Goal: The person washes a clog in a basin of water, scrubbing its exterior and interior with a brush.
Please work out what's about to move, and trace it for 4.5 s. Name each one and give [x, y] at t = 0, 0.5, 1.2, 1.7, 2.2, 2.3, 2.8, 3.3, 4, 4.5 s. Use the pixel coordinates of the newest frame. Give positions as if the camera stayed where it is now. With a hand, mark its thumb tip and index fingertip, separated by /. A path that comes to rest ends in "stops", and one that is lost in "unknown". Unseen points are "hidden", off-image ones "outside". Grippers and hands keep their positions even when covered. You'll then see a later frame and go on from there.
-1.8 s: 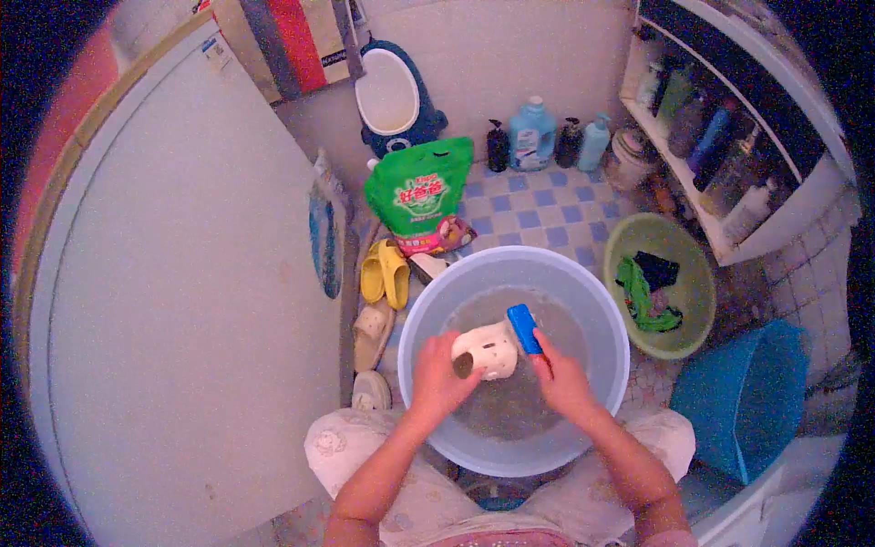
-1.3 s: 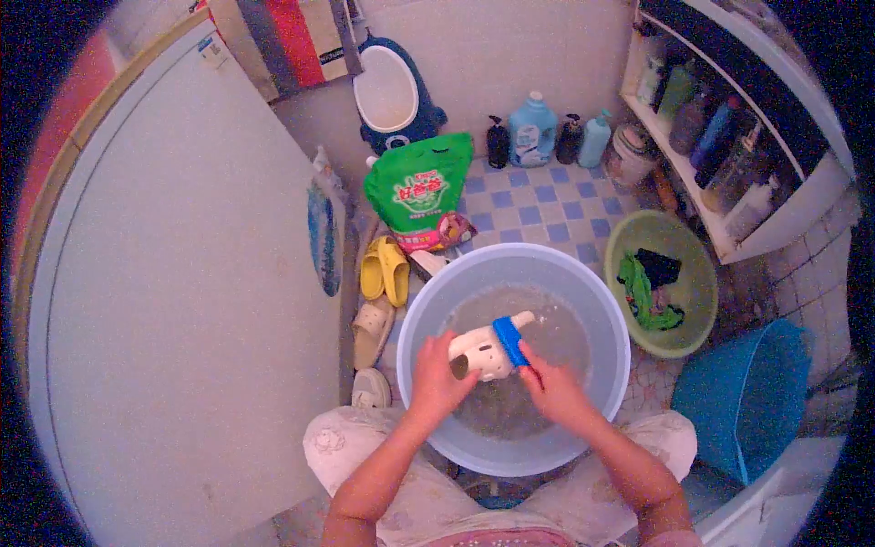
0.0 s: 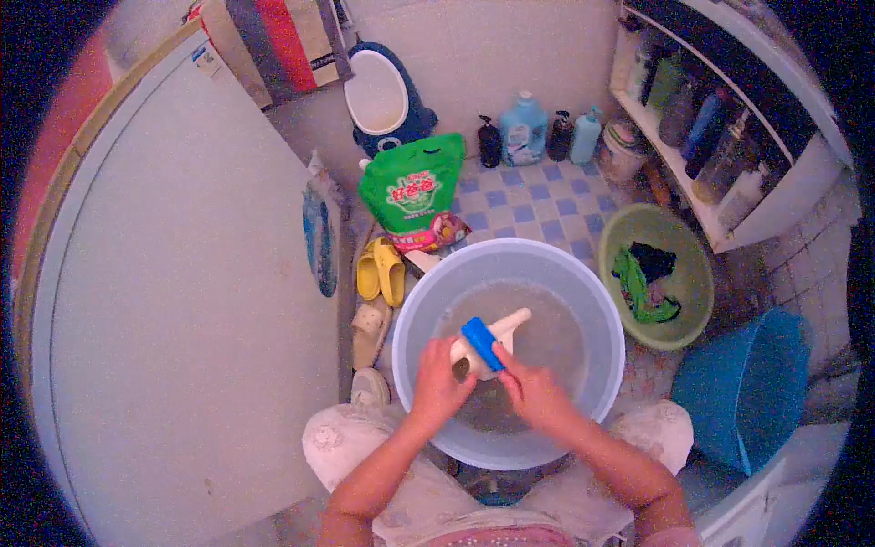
blue scrub brush: [485, 346] [483, 349] [512, 337] [512, 337] [517, 336] [512, 339] [516, 329] [515, 327] [488, 349] [496, 341]
right hand: [503, 375]/[499, 343] [501, 382]/[500, 345] [525, 365]/[521, 339] [523, 366]/[521, 337] [529, 363]/[527, 335] [521, 370]/[519, 340] [525, 356]/[523, 328] [526, 353]/[525, 328] [508, 375]/[502, 348] [512, 371]/[507, 343]

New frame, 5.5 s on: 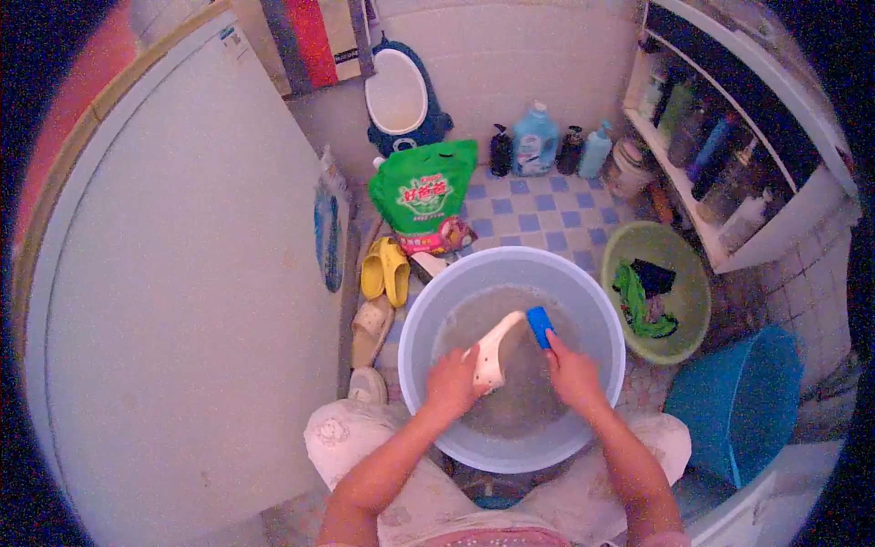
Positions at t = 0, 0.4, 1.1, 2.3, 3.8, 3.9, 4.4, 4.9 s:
cream clog: [491, 353] [497, 354] [496, 361] stops
blue scrub brush: [541, 330] [532, 321] [508, 350] [520, 338] [528, 328] [535, 325] [537, 325] [523, 335]
left hand: [485, 386]/[473, 347] [491, 392]/[481, 352] [490, 394]/[476, 355] [493, 399]/[487, 357] [493, 398]/[483, 356] [496, 399]/[484, 356] [501, 403]/[492, 367] [510, 390]/[496, 357]
right hand: [550, 361]/[554, 337] [538, 351]/[539, 325] [522, 374]/[520, 347] [529, 368]/[527, 341] [532, 361]/[533, 331] [541, 353]/[545, 325] [545, 352]/[548, 326] [531, 363]/[530, 339]

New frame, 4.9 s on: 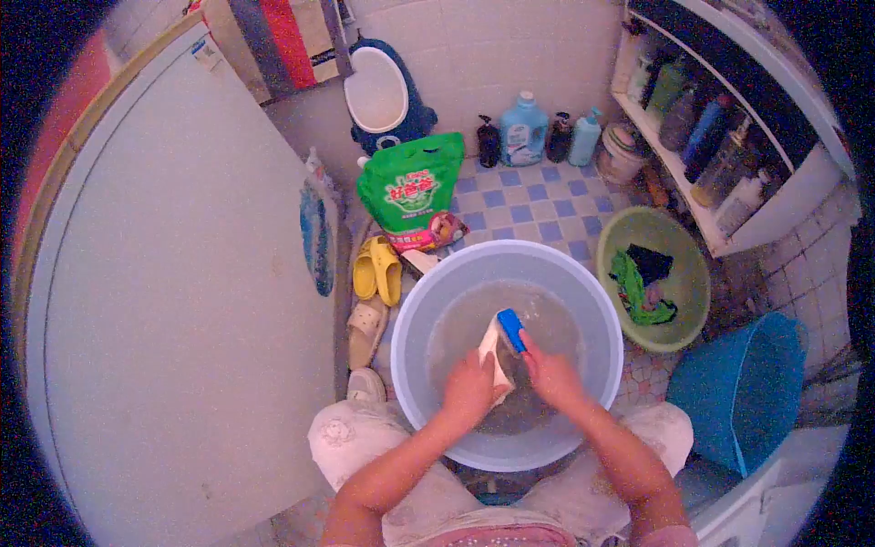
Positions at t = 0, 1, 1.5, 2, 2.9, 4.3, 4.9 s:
cream clog: [494, 358] [504, 356] [503, 358] [506, 357] [502, 373] [503, 379] [511, 371]
blue scrub brush: [514, 332] [527, 320] [527, 321] [537, 320] [529, 327] [540, 335] [544, 308]
left hand: [502, 389]/[487, 356] [512, 395]/[492, 356] [509, 393]/[490, 355] [510, 398]/[494, 357] [513, 358]/[497, 338] [509, 363]/[504, 347] [515, 358]/[511, 332]
right hand: [523, 360]/[522, 336] [536, 347]/[536, 321] [534, 348]/[536, 321] [541, 339]/[544, 321] [538, 348]/[539, 327] [554, 354]/[553, 325] [549, 342]/[559, 304]

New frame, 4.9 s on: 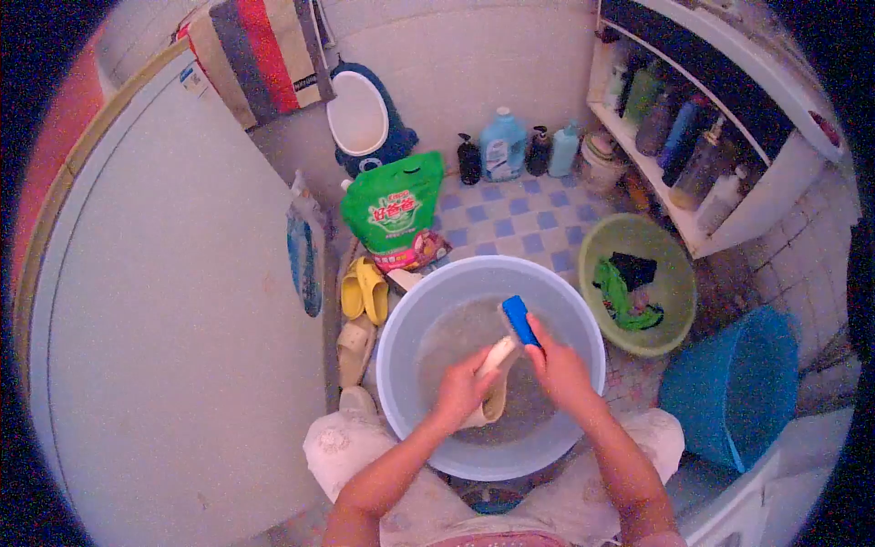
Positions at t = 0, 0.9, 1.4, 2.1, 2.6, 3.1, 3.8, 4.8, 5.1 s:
blue scrub brush: [521, 323] [507, 338] [487, 349] [499, 342] [493, 340] [507, 321] [496, 330] [490, 341] [508, 323]
left hand: [496, 372]/[491, 347] [484, 368]/[474, 343] [477, 370]/[467, 346] [484, 369]/[473, 346] [483, 373]/[475, 347] [489, 373]/[482, 349] [483, 372]/[475, 348] [474, 365]/[464, 341] [481, 373]/[474, 346]
right hand: [527, 356]/[536, 318] [517, 364]/[522, 326] [498, 378]/[498, 338] [510, 364]/[512, 326] [503, 373]/[502, 336] [511, 353]/[516, 315] [505, 363]/[507, 325] [502, 366]/[504, 328] [511, 351]/[517, 313]

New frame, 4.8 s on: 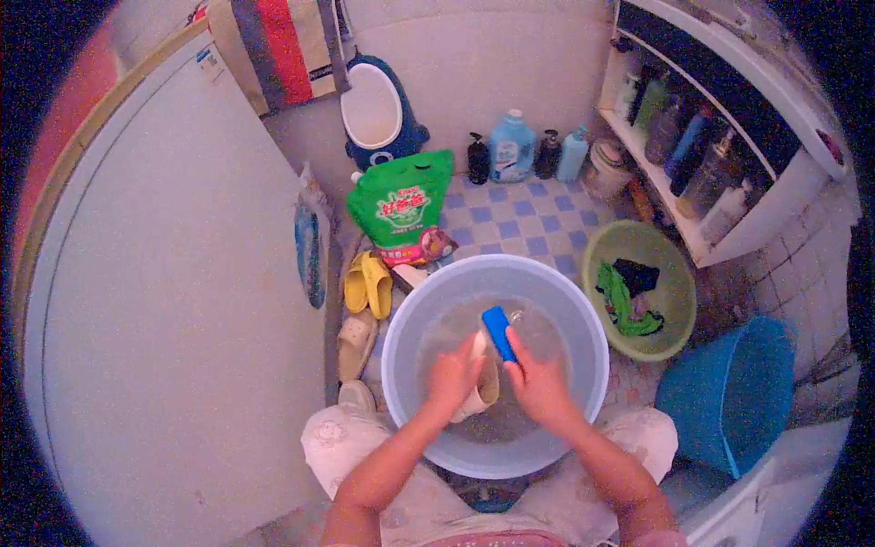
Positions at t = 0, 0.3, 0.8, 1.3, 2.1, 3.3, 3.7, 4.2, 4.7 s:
blue scrub brush: [500, 336] [518, 319] [494, 336] [503, 326] [510, 322] [509, 321] [505, 325] [504, 332] [492, 335]
left hand: [482, 361]/[472, 336] [489, 369]/[483, 342] [480, 362]/[471, 336] [478, 365]/[468, 338] [487, 363]/[477, 337] [479, 362]/[468, 336] [471, 359]/[460, 335] [462, 357]/[456, 324] [465, 358]/[459, 325]
right hand: [511, 361]/[514, 324] [520, 347]/[527, 310] [508, 361]/[511, 325] [506, 360]/[511, 324] [513, 353]/[519, 317] [514, 356]/[516, 321] [509, 355]/[516, 318] [513, 357]/[515, 322] [507, 366]/[508, 332]

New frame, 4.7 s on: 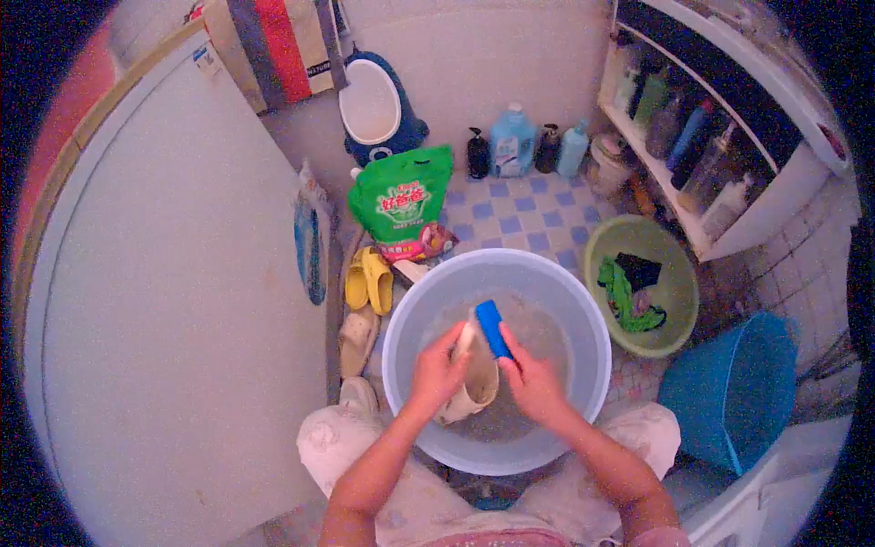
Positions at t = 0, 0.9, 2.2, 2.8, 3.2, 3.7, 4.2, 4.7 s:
blue scrub brush: [494, 331] [486, 330] [502, 348] [519, 339] [522, 338] [528, 340] [536, 341] [534, 344]
left hand: [466, 354]/[459, 321] [467, 353]/[461, 323] [477, 369]/[475, 351] [467, 356]/[460, 336] [479, 357]/[471, 338] stops
right hand: [508, 362]/[509, 327] [494, 364]/[494, 326] [511, 370]/[512, 334] [524, 352]/[528, 321] [523, 355]/[528, 323] [526, 358]/[533, 327] [535, 358]/[541, 327] [531, 361]/[538, 335]

